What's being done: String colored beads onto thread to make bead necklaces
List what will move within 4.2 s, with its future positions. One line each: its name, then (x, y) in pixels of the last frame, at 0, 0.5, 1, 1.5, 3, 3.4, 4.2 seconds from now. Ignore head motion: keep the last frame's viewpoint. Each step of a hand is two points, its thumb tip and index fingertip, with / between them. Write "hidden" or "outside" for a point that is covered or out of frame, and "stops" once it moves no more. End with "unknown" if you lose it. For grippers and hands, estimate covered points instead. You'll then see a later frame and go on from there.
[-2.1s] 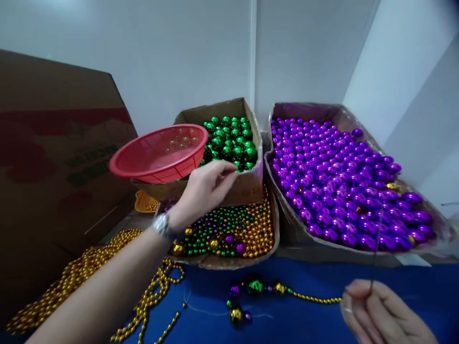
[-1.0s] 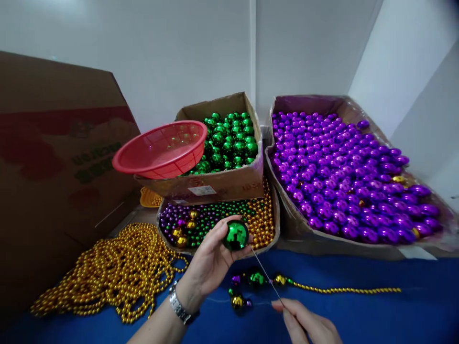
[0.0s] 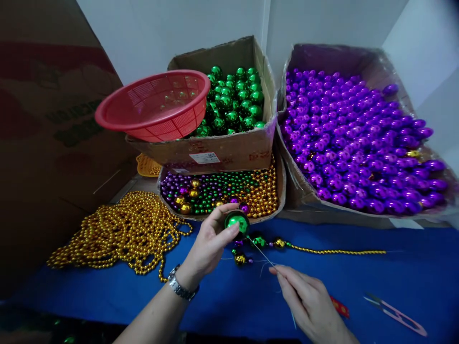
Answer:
long threading needle: (260, 251) (264, 254) (264, 260) (262, 260) (259, 235) (269, 231) (256, 234)
large green bead: (236, 225) (240, 238) (242, 244) (241, 246) (276, 253) (282, 248) (272, 254)
small gold bead: hidden hidden hidden hidden hidden (260, 197) (247, 222)
left hand: (239, 225)/(239, 206) (247, 246)/(247, 224) (249, 256)/(246, 226) (250, 264)/(245, 229) (258, 209)/(261, 213) (262, 198)/(264, 195) (249, 225)/(253, 217)
right hand: (283, 281)/(270, 273) (284, 277)/(270, 271) (284, 277)/(271, 271) (281, 278)/(269, 272) (290, 273)/(285, 281) (296, 270)/(290, 278) (290, 275)/(283, 280)

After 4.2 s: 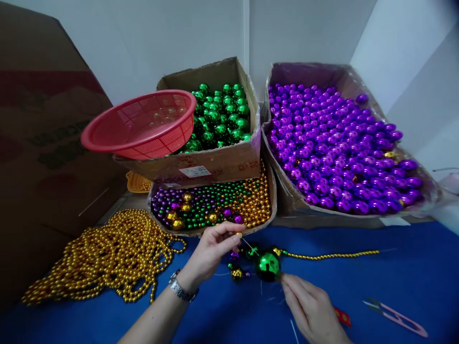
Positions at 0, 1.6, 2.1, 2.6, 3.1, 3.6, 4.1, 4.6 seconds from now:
long threading needle: (251, 247) hidden hidden hidden (290, 238) (258, 253) (260, 253) (262, 264)
large green bead: (268, 267) hidden hidden (224, 279) stops
small gold bead: (240, 235) hidden hidden (242, 277) stops
medium purple bead: (238, 220) (238, 220) (238, 220) (236, 221) (233, 222) (231, 223) (235, 236) (240, 250)
left hand: (242, 239)/(245, 229) (296, 340)/(296, 293) (255, 290)/(255, 292) (245, 224)/(244, 219) (245, 228)/(245, 223) (228, 220)/(231, 214) (233, 231)/(238, 222) (247, 254)/(247, 239)
right hand: (287, 288)/(280, 294) (298, 282)/(288, 292) unknown

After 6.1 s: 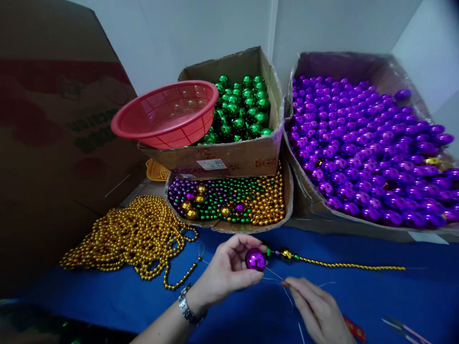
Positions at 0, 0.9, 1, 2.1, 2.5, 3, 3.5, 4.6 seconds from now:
long threading needle: (273, 273) (278, 248) (277, 246) (266, 252) (265, 252) (269, 241) (262, 243) (262, 253)
medium purple bead: (255, 260) (290, 265) (289, 263) (279, 269) (279, 268) (284, 261) (279, 264) (277, 268)
small green bead: hidden hidden (258, 208) (251, 229) (250, 232) (275, 249) (270, 252) (266, 256)
medium gold bead: (225, 211) (225, 211) (225, 211) (225, 211) (225, 211) (233, 214) (240, 217) (252, 243)
left hand: (263, 279)/(260, 245) (260, 211)/(261, 209) (258, 210)/(261, 206) (251, 228)/(249, 224) (250, 231)/(249, 229) (234, 215)/(236, 208) (238, 210)/(243, 206) (258, 249)/(258, 231)
right hand: (293, 293)/(282, 282) (305, 287)/(294, 275) (304, 286)/(292, 275) (297, 290)/(286, 290) (299, 290)/(287, 277) (297, 284)/(288, 280) (294, 286)/(288, 291) (292, 282)/(284, 278)

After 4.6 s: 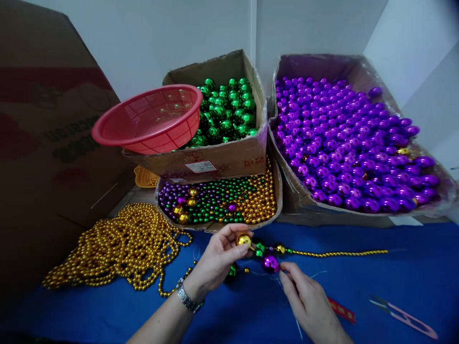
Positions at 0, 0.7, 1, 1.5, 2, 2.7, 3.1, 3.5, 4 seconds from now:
long threading needle: (255, 250) (255, 243) (256, 240) (256, 235) (258, 232) (249, 228) (243, 232) (242, 235) (241, 236)
medium purple bead: (270, 264) (270, 269) (267, 274) (278, 271) (279, 268) (275, 266) (272, 267) stops
small green bead: (259, 253) (260, 260) (260, 263) (271, 259) (273, 256) (267, 254) (262, 255) stops
medium gold bead: (244, 242) (247, 251) (249, 251) (263, 248) (264, 244) (257, 242) (251, 243) stops
small purple bead: hidden hidden hidden hidden hidden (233, 211) (236, 224) (237, 227) (238, 229)
left hand: (249, 246)/(248, 229) (255, 260)/(250, 239) (258, 262)/(254, 240) (231, 212)/(234, 208) (222, 201)/(220, 197) (230, 209)/(234, 205) (233, 222)/(237, 218) (235, 224)/(236, 221) (238, 229)/(235, 223)
right hand: (285, 276)/(277, 273) (283, 280)/(273, 277) (274, 282)/(268, 286) (284, 277)/(278, 285) (287, 277)/(281, 286) (284, 274)/(279, 282) (282, 276)/(274, 282) stops

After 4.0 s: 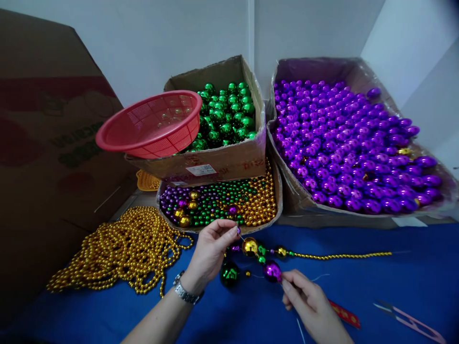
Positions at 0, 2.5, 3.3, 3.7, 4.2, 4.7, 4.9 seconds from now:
long threading needle: (242, 238) hidden (334, 207) (325, 220) (313, 228) (304, 234) (294, 234)
medium purple bead: (272, 272) hidden (216, 281) stops
small green bead: (262, 260) hidden hidden (232, 283) stops
medium gold bead: (250, 247) hidden hidden (243, 284) stops
small purple bead: (238, 231) (255, 284) stops
left hand: (238, 231)/(235, 225) (253, 282)/(248, 271) (303, 269)/(307, 275) (245, 254)/(246, 251) (242, 124)/(241, 122) unknown
right hand: (282, 282)/(275, 285) (406, 253)/(391, 246) (333, 246)/(318, 244) (324, 258)/(312, 250) unknown

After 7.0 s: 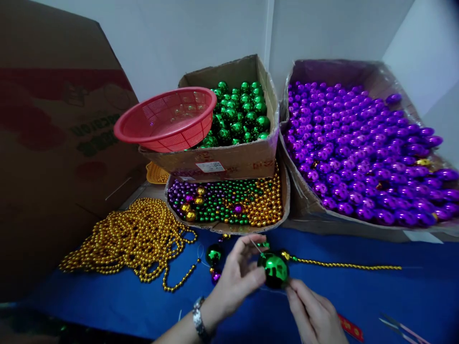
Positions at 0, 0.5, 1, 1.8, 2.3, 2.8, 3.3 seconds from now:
long threading needle: (257, 248) (269, 241) (270, 239) (272, 235) (267, 239) (270, 244) (273, 250)
large green bead: (273, 270) (285, 265) (285, 261) (286, 258) (282, 260) (279, 282) (283, 283)
small gold bead: hidden hidden hidden (261, 216) (260, 225) (273, 269) hidden
left hand: (264, 265)/(259, 238) (241, 212)/(244, 210) (242, 221)/(245, 220) (259, 212)/(264, 210) (261, 225)/(262, 221) (274, 257)/(273, 260) (253, 212)/(256, 207)
right hand: (290, 294)/(281, 292) (300, 290)/(293, 292) (302, 286)/(294, 291) (302, 284)/(299, 295) (300, 285)/(293, 290) (296, 292)/(289, 285) (287, 281)/(277, 273)

